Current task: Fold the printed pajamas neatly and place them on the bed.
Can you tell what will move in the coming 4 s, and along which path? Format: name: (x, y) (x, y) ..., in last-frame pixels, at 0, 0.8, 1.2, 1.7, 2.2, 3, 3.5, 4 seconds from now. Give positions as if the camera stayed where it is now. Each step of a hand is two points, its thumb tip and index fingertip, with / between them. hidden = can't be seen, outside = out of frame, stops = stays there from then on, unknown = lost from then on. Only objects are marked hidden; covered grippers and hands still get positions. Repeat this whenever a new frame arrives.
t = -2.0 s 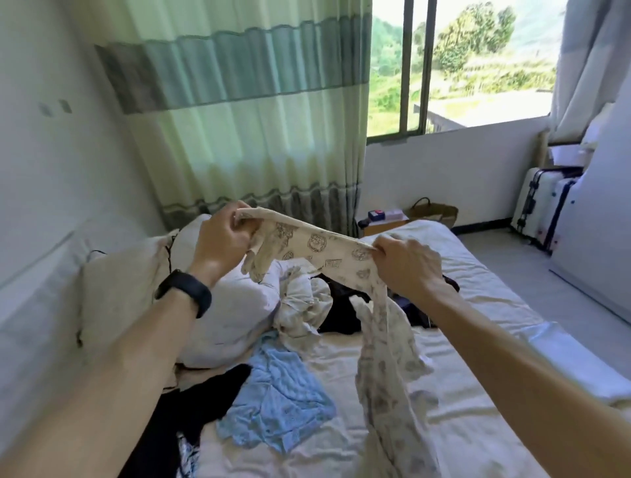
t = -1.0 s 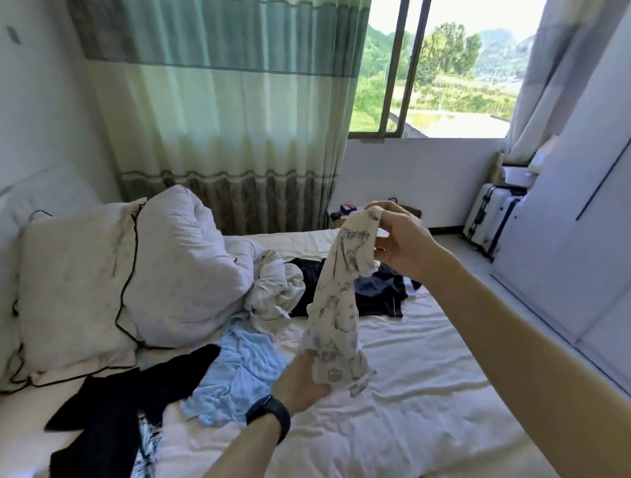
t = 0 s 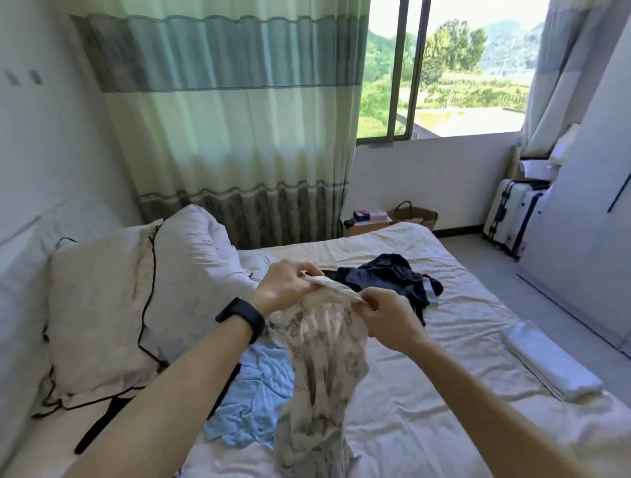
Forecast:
cream printed pajama top: (320, 370) (327, 412) (320, 412) (310, 395) (270, 407) (252, 401) (237, 427) (274, 444)
left hand: (325, 280)/(326, 281) (270, 360)/(271, 356) (243, 346)/(251, 336) (225, 331)/(233, 345) (227, 318)/(209, 337) (172, 342)/(161, 346) (162, 371)/(151, 365) (153, 391)/(167, 386)
right hand: (356, 303)/(354, 313) (398, 341)/(402, 358) (390, 338)/(377, 335) (396, 310)/(383, 310) (367, 346)/(371, 357) (338, 356)/(347, 372) (345, 357)/(347, 373) (389, 338)/(401, 356)

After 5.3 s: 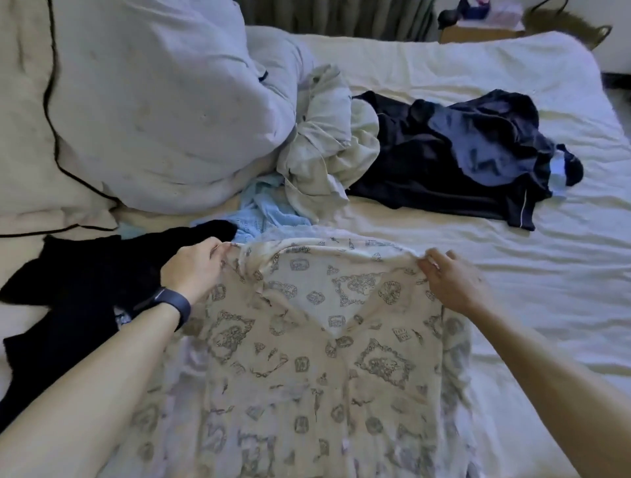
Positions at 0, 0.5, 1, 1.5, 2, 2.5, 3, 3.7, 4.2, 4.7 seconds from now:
cream printed pajama top: (320, 370) (321, 353) (310, 366) (332, 352) (388, 326) (402, 316) (431, 302) (452, 303) (410, 334) (318, 382)
left hand: (225, 240)/(223, 252) (244, 252)/(236, 249) (400, 335)/(400, 309) (404, 337)/(399, 303) (447, 320)/(449, 290) (508, 312)/(499, 309) (509, 304)/(505, 290) (557, 314)/(554, 295) (510, 328)/(480, 320) (313, 444)/(316, 414)
right hand: (423, 256)/(426, 258) (379, 263)/(386, 261) (447, 379)/(445, 369) (532, 335)/(529, 323) (596, 359)/(591, 349) (580, 345)/(588, 344) (619, 335)/(623, 351) (593, 335)/(606, 348) (629, 325)/outside outside/(375, 439)

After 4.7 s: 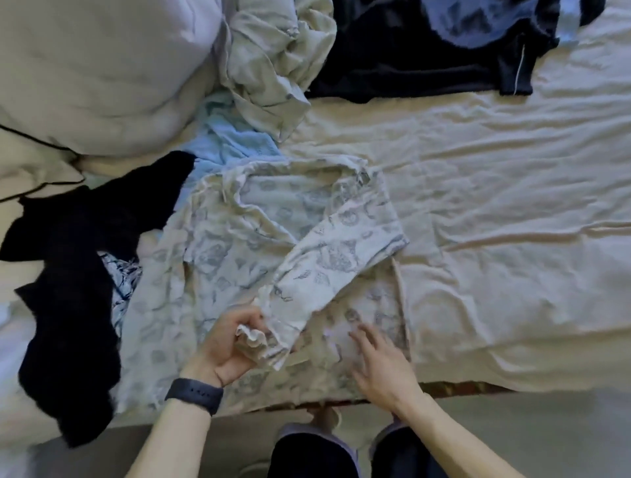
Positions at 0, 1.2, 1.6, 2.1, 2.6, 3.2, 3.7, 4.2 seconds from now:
cream printed pajama top: (281, 286) (310, 260) (291, 253) (280, 275) (269, 278) (236, 269) (218, 263) (173, 262)
left hand: (266, 333)/(276, 311) (370, 176)/(365, 179) (342, 229)/(331, 205) (246, 325)/(240, 297) (249, 369)/(255, 340) (84, 346)/(84, 355) (9, 280)/(12, 292) outside
right hand: (348, 360)/(351, 329) (397, 244)/(398, 248) (375, 248)/(381, 248) (315, 241)/(333, 213) (253, 333)/(276, 290) (187, 302)/(197, 271) (171, 294)/(186, 272) (125, 274)/(139, 251)

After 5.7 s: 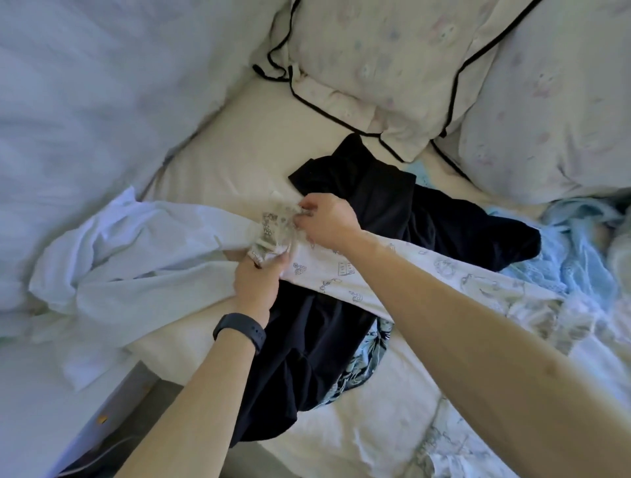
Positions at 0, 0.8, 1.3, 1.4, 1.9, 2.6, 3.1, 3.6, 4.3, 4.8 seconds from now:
cream printed pajama top: (532, 335) outside outside outside (564, 452) (556, 451) (558, 469) outside outside outside
left hand: (289, 251)/(276, 253) outside (504, 463)/(508, 433) (479, 416)/(481, 381) (450, 364)/(456, 352) (530, 375)/(543, 343) outside outside outside outside
right hand: (297, 216)/(297, 210) outside outside outside (526, 289)/(529, 297) (544, 471)/(566, 449) outside outside outside outside

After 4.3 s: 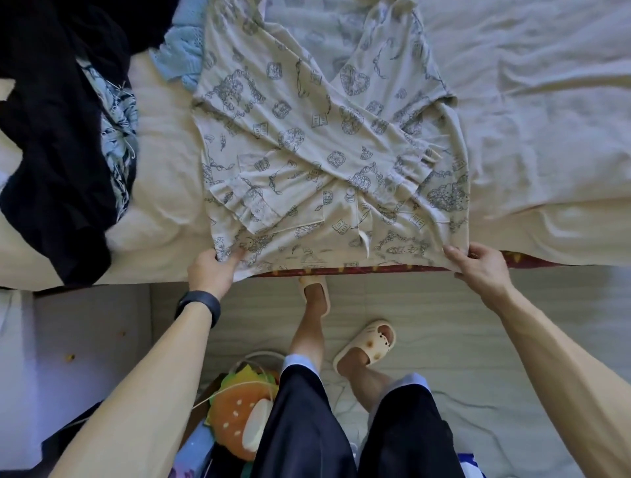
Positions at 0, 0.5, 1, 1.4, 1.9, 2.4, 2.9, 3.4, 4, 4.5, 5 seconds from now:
cream printed pajama top: (330, 148) (329, 159) (330, 162) (347, 231) (342, 200) (345, 168) (349, 155) (362, 143) (372, 132) (367, 133) (364, 126)
left hand: (242, 245)/(227, 267) (220, 276)/(216, 265) (197, 291)/(202, 287) (197, 356)/(206, 360) (220, 312)/(219, 321) (291, 229)/(290, 229) (422, 71)/(392, 56) (402, 52)/(384, 67) (404, 22)/(398, 25) (389, 44)/(380, 48) (391, 50)/(365, 49)
right hand: (446, 245)/(447, 255) (453, 262)/(457, 261) (498, 259)/(494, 260) (538, 325)/(531, 319) (516, 291)/(510, 283) (449, 224)/(461, 224) (440, 144)/(441, 151) (462, 148)/(456, 157) (427, 80)/(423, 87) (417, 54)/(426, 74) (400, 50)/(431, 82)

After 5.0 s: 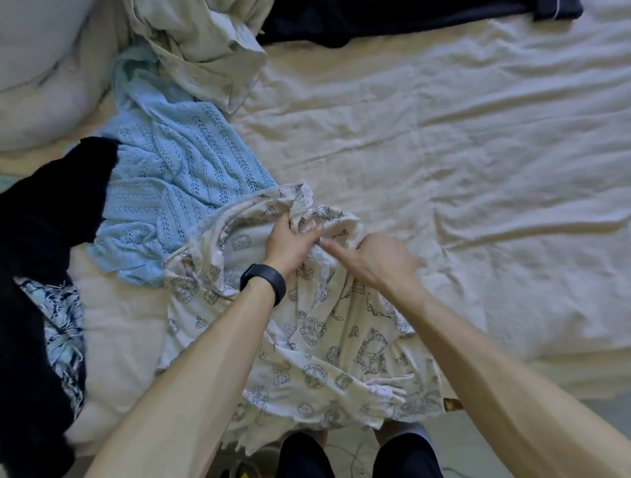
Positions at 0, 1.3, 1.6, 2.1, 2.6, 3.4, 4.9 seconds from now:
cream printed pajama top: (301, 315) (315, 322) (311, 317) (307, 317) (299, 318) (302, 326) (270, 328)
left hand: (321, 222)/(299, 211) (378, 233)/(384, 233) (391, 225)/(386, 226) (368, 235)/(359, 224) (295, 347)/(280, 311) (181, 308)/(179, 309) (189, 330)/(178, 300)
right hand: (325, 238)/(362, 266) (425, 306)/(432, 313) (420, 296)/(412, 303) (430, 302)/(443, 311) (337, 283)/(350, 243) (231, 319)/(237, 284) (197, 342)/(182, 312)

